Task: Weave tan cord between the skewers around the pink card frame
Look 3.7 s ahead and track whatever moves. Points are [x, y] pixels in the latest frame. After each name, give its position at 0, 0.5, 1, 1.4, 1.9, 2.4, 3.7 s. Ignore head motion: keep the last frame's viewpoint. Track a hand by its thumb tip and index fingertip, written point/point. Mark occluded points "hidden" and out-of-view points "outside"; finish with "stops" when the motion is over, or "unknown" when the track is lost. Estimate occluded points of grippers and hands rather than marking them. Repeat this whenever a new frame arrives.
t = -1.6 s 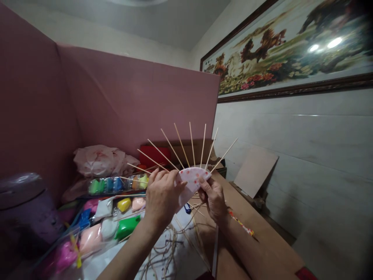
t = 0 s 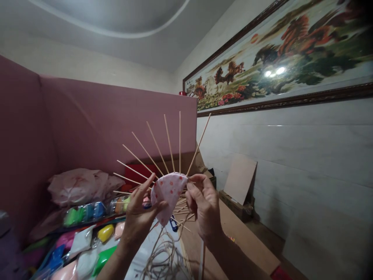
pink dotted semicircular card frame with skewers: [169, 193] [173, 201] [170, 192] [173, 190] [174, 191] [173, 193] [155, 188]
tan cord: [165, 253] [158, 258] [158, 258] [160, 258] [163, 258] [163, 258] [157, 262]
left hand: [165, 201]/[152, 176] [167, 207]/[159, 176] [158, 199]/[154, 176] [158, 200]/[158, 180] [160, 202]/[161, 183] [162, 199]/[157, 176] [159, 190]/[147, 178]
right hand: [191, 183]/[191, 182] [192, 184]/[191, 181] [200, 182]/[197, 183] [202, 184]/[197, 186] [201, 186]/[200, 186] [200, 181]/[199, 182] [166, 207]/[164, 206]

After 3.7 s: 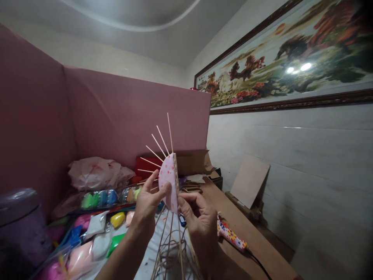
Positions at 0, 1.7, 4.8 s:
tan cord: [172, 253] [167, 262] [173, 257]
left hand: [173, 183]/[160, 170] [170, 182]/[166, 176] unknown
right hand: [181, 201]/[178, 199] [178, 211]/[177, 208] [183, 216]/[176, 211]

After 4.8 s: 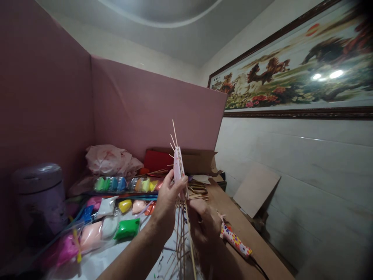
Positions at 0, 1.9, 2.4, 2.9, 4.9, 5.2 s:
pink dotted semicircular card frame with skewers: hidden [172, 168] [169, 165] [167, 162] [211, 187] [218, 189]
tan cord: [181, 247] [175, 259] [170, 254] [186, 276] [202, 241] [204, 237]
right hand: [192, 211]/[187, 205] [186, 215]/[180, 206] [183, 249]/[179, 238] [209, 270]/[203, 264] unknown

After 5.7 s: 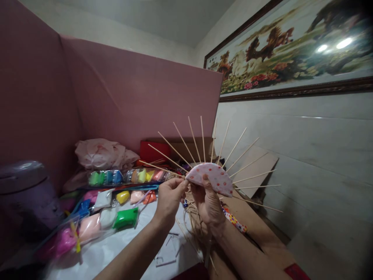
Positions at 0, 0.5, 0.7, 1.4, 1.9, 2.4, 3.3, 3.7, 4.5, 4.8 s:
pink dotted semicircular card frame with skewers: [210, 177] [209, 175] [209, 175] [205, 177] [202, 179] [206, 178] [208, 175] [212, 174] [202, 177] [202, 177]
tan cord: [195, 222] [194, 221] [196, 223] [189, 226] [188, 226] [190, 225] [158, 229] [138, 230] [145, 243] [152, 243]
left hand: [191, 180]/[189, 186] [188, 181]/[188, 184] [186, 180]/[187, 184] [176, 181]/[177, 187] [175, 185]/[178, 189] [176, 186]/[179, 190] [165, 174]/[167, 174] [157, 170]/[158, 170] [181, 187]/[183, 185] [191, 188]/[191, 183]
right hand: [203, 176]/[201, 174] [207, 174]/[201, 173] [204, 174]/[202, 172] [197, 177]/[197, 177] [193, 180]/[192, 181] [196, 178]/[197, 178] [201, 177]/[202, 177] [209, 174]/[207, 171] [199, 179]/[193, 179] [200, 179]/[192, 179]

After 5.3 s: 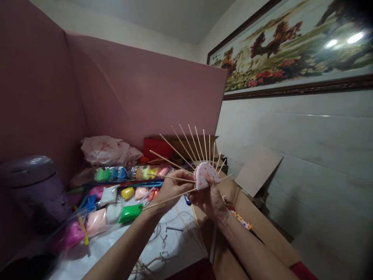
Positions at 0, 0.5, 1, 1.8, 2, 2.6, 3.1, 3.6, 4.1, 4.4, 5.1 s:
pink dotted semicircular card frame with skewers: [206, 174] [205, 175] [203, 177] [202, 179] [202, 180] [196, 191] [200, 183] [201, 181] [201, 180] [200, 180] [199, 183]
tan cord: [157, 245] [159, 243] [144, 236] [142, 222] [141, 223] [158, 240] [154, 237] [152, 240] [154, 239] [154, 238] [153, 233]
left hand: [199, 185]/[194, 181] [191, 182]/[194, 182] [179, 174]/[179, 179] [149, 160]/[148, 161] [148, 157]/[147, 160] [172, 177]/[171, 180] [176, 184]/[177, 187] [192, 185]/[193, 185] [190, 182]/[193, 183] [192, 182]/[191, 185] [186, 181]/[186, 180]
right hand: [205, 174]/[194, 177] [203, 175]/[195, 176] [201, 177]/[197, 177] [199, 178]/[198, 183] [199, 178]/[197, 182] [195, 192]/[187, 195] [198, 183]/[191, 179] [199, 180]/[191, 178] [200, 178]/[193, 176] [199, 178]/[192, 178] [195, 183]/[191, 182]

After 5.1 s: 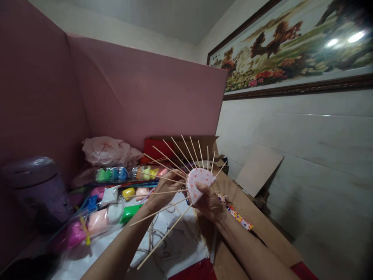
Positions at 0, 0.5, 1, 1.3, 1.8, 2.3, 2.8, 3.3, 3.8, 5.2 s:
tan cord: [154, 233] [153, 236] [151, 232] [146, 224] [144, 226] [147, 232] [153, 235] [150, 246] [153, 235] [148, 238]
left hand: [186, 181]/[187, 181] [188, 182]/[189, 180] [174, 174]/[176, 175] [159, 167]/[159, 168] [147, 159]/[146, 161] [152, 165]/[150, 166] [173, 185]/[175, 187] [193, 185]/[192, 176] [194, 188]/[189, 187] [187, 188]/[187, 187]
right hand: [196, 183]/[191, 182] [199, 183]/[194, 183] [198, 187]/[194, 179] [199, 185]/[197, 178] [200, 182]/[199, 175] [199, 191]/[190, 180] [199, 192]/[190, 185] [200, 186]/[194, 179] [199, 188]/[191, 184] [194, 191]/[191, 190]

